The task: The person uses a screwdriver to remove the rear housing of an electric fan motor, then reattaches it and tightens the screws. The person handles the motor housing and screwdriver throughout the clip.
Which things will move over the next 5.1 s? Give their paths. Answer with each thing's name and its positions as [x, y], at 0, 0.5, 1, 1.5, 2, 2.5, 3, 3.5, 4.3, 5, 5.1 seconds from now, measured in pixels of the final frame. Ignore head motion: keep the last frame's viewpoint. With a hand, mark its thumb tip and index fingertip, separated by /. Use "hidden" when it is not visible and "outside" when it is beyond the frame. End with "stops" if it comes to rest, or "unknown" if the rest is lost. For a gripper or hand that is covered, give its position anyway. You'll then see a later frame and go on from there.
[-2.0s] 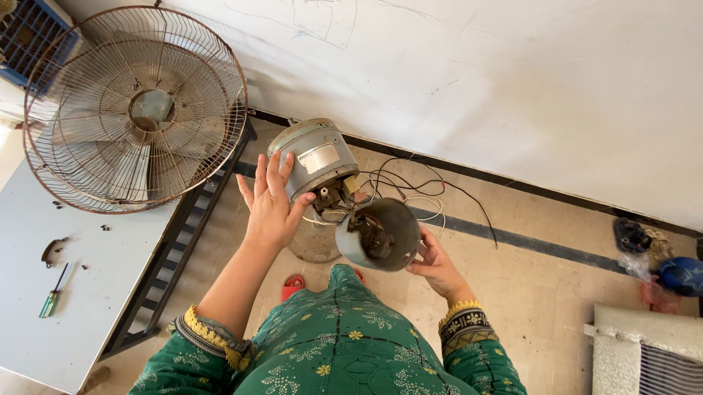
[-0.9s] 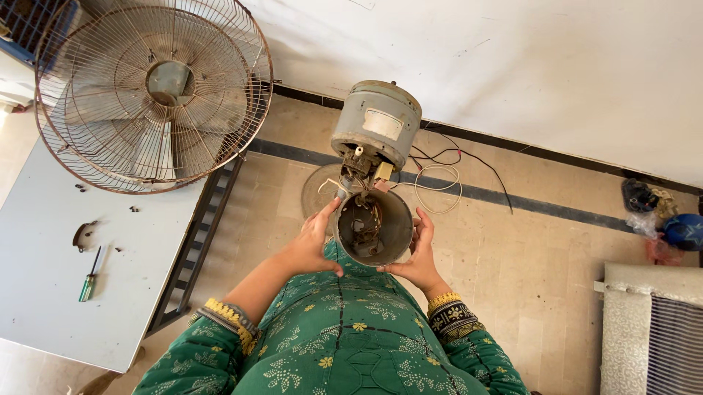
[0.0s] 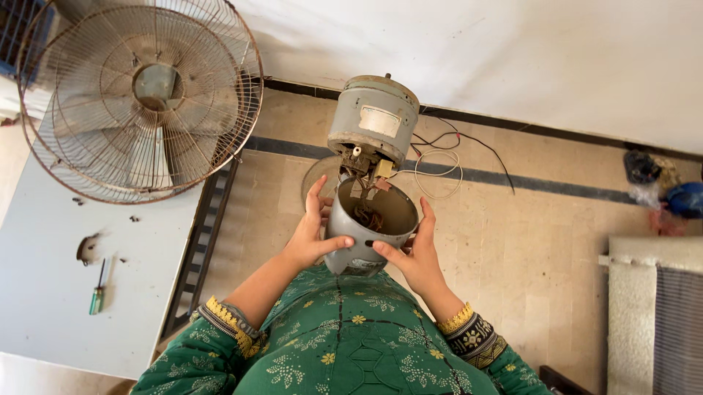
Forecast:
grey rear motor housing cover: [370, 227] [364, 231] [362, 236] [356, 238] [366, 221] [366, 211] stops
left hand: [352, 244]/[323, 178] [345, 221]/[325, 179] [337, 212]/[321, 184] [339, 215]/[316, 181] [355, 212]/[322, 169] [354, 199]/[322, 162] [353, 199]/[322, 162] [351, 198]/[321, 165] [355, 201]/[326, 174] stops
right hand: [379, 244]/[424, 199] [373, 222]/[433, 190] [377, 230]/[427, 188] [370, 245]/[414, 204] [385, 220]/[424, 192] [386, 207]/[420, 186] [383, 207]/[419, 186] [381, 208]/[418, 188] [376, 219]/[416, 191] [377, 217]/[408, 191] [377, 215]/[408, 191]

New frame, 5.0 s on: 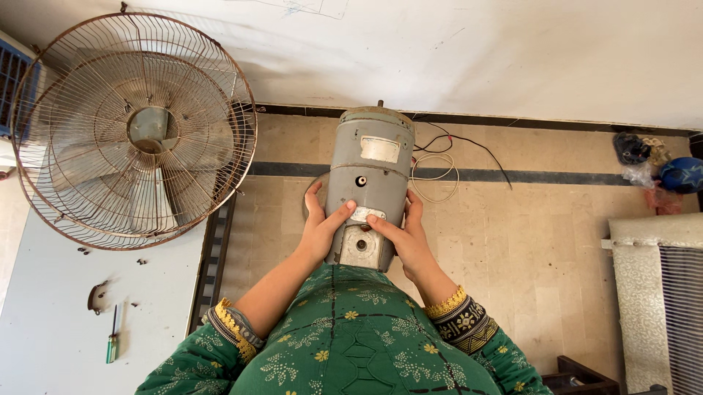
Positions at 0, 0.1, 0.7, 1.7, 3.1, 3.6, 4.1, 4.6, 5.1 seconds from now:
grey rear motor housing cover: [365, 216] [364, 216] [364, 224] [360, 242] [366, 246] [366, 246] [366, 246] [366, 246] [379, 254]
grey fan motor on pedestal stand: [373, 140] [373, 140] [373, 140] [368, 162] [369, 163] [367, 165] [366, 169] [368, 179] [363, 177]
left hand: [350, 204]/[322, 183] [350, 203]/[323, 183] [350, 207]/[324, 186] [343, 226]/[320, 194] [350, 131]/[353, 121] [351, 130]/[350, 126] [346, 130]/[344, 137] [346, 155]/[343, 142] [339, 156]/[335, 140]
right hand: [374, 218]/[403, 190] [374, 216]/[402, 190] [375, 221]/[402, 192] [363, 245]/[395, 207] [392, 138]/[392, 126] [389, 140]/[389, 130] [389, 144]/[389, 132] [388, 149]/[385, 138] [392, 173]/[390, 138]

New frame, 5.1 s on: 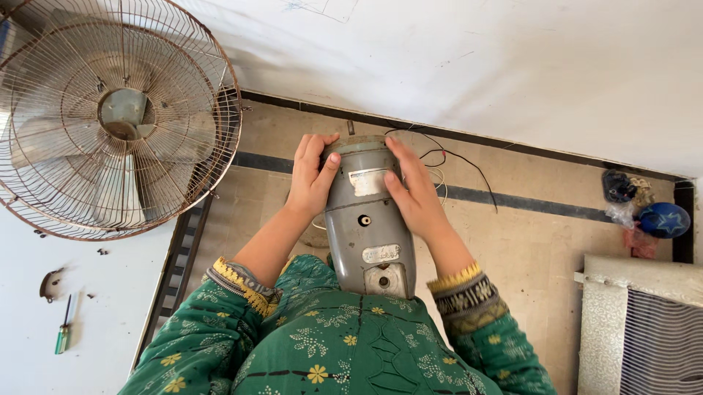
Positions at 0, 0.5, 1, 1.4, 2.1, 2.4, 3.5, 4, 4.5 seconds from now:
grey rear motor housing cover: [372, 247] [365, 246] [367, 219] [368, 208] [369, 209] [370, 205] [325, 230] stops
grey fan motor on pedestal stand: [360, 173] [355, 168] [349, 139] [345, 135] [344, 142] [344, 142] [346, 152] [339, 163] [338, 170]
left hand: [338, 152]/[335, 137] [323, 143]/[326, 135] [317, 121]/[319, 117] [308, 113]/[316, 117] [319, 126]/[312, 123] [328, 130]/[313, 126] [344, 126]/[340, 117] [338, 136]/[336, 125] [338, 145]/[338, 119]
right hand: [387, 174]/[390, 141] [376, 240]/[386, 198] [392, 228]/[401, 207] [343, 244]/[352, 239] [368, 245]/[358, 249] [364, 243]/[358, 245] [405, 137]/[410, 123] [376, 143]/[369, 139] [377, 150]/[370, 149]

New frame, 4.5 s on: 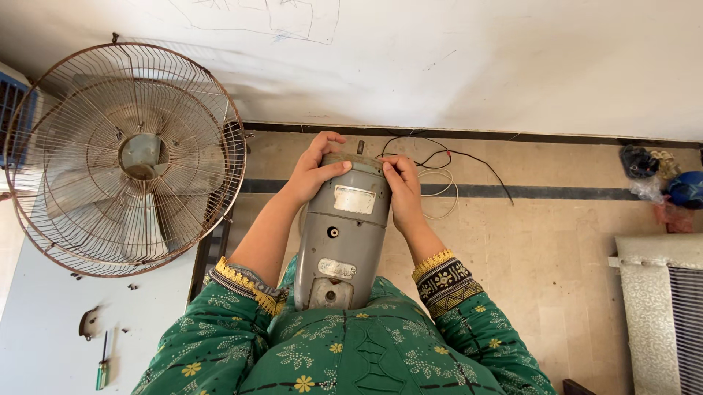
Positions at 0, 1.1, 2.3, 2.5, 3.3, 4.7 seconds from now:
grey rear motor housing cover: [338, 261] [338, 261] [362, 262] [361, 260] [367, 240] [372, 212]
grey fan motor on pedestal stand: [351, 190] [365, 195] [364, 192] [364, 188] [361, 168] [364, 146]
left hand: [348, 166]/[344, 141] [354, 172]/[342, 146] [343, 252]/[344, 163] [343, 246]/[345, 161] [347, 244]/[339, 146] [164, 241]/[144, 221]
right hand: [386, 165]/[379, 164] [396, 168]/[391, 172] [394, 248]/[400, 172] [393, 243]/[399, 170] [383, 236]/[384, 141] [372, 204]/[405, 169]

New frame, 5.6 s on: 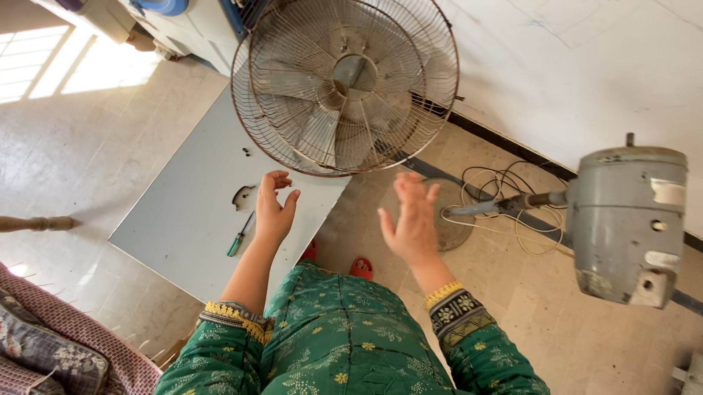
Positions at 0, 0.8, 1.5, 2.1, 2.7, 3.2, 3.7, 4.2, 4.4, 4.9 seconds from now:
grey rear motor housing cover: [626, 256] [626, 256] [626, 256] [626, 256] [626, 256] [626, 256] [626, 256] [616, 208] [606, 218] [614, 247]
grey fan motor on pedestal stand: [631, 180] [631, 180] [631, 180] [631, 180] [631, 180] [631, 180] [631, 180] [631, 180] [636, 126] [640, 153]
green-handled screwdriver: [241, 235] [241, 235] [241, 235] [284, 224] [290, 224] [326, 200] [438, 191] outside outside outside
small dark screw: hidden hidden hidden hidden hidden hidden [365, 188] [446, 142] [491, 126] [573, 143]
left hand: [297, 193]/[285, 175] [282, 236]/[280, 223] [290, 238]/[289, 228] [286, 238]/[285, 224] [297, 230]/[289, 214] [331, 206]/[313, 185] [356, 194]/[325, 149] [425, 145]/[398, 86] [471, 132]/[449, 64] [544, 147]/[541, 91]
right hand: [381, 208]/[399, 181] [315, 213]/[319, 193] [334, 227]/[342, 210] [335, 229]/[342, 216] [332, 235]/[340, 220] [335, 233]/[354, 211] [444, 226]/[476, 210] [659, 257]/outside outside outside

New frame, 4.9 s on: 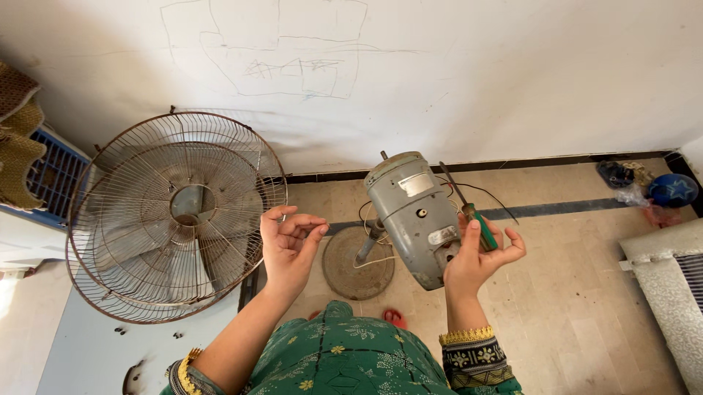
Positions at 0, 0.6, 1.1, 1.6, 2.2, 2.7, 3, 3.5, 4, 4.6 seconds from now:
grey rear motor housing cover: [429, 241] [426, 239] [425, 227] [420, 228] [426, 230] [429, 229] [443, 225] stops
grey fan motor on pedestal stand: [401, 184] [385, 188] [365, 191] [359, 192] [361, 192] [361, 192] [362, 189] stops
green-handled screwdriver: [469, 210] [461, 198] [450, 180] [449, 176] [448, 179] [448, 182] [473, 186] [476, 198] [460, 194] [457, 194]
small dark screw: [328, 224] [391, 222] [402, 225] [407, 214] [406, 216] [407, 217] [404, 215] stops
left hand: [321, 231]/[295, 209] [387, 232]/[361, 215] [397, 232]/[373, 216] [401, 220]/[392, 205] [398, 221]/[405, 204] [399, 220]/[396, 205] [405, 219]/[381, 196] [407, 217]/[385, 197] [410, 218]/[402, 207] [410, 218]/[401, 205]
right hand: [475, 225]/[503, 228] [470, 212]/[491, 200] [464, 187]/[478, 171] [465, 185]/[477, 175] [466, 188]/[477, 178] [465, 189]/[478, 177] [492, 185]/[507, 169] [476, 196]/[505, 160] [456, 189]/[475, 149] [452, 191]/[468, 149]

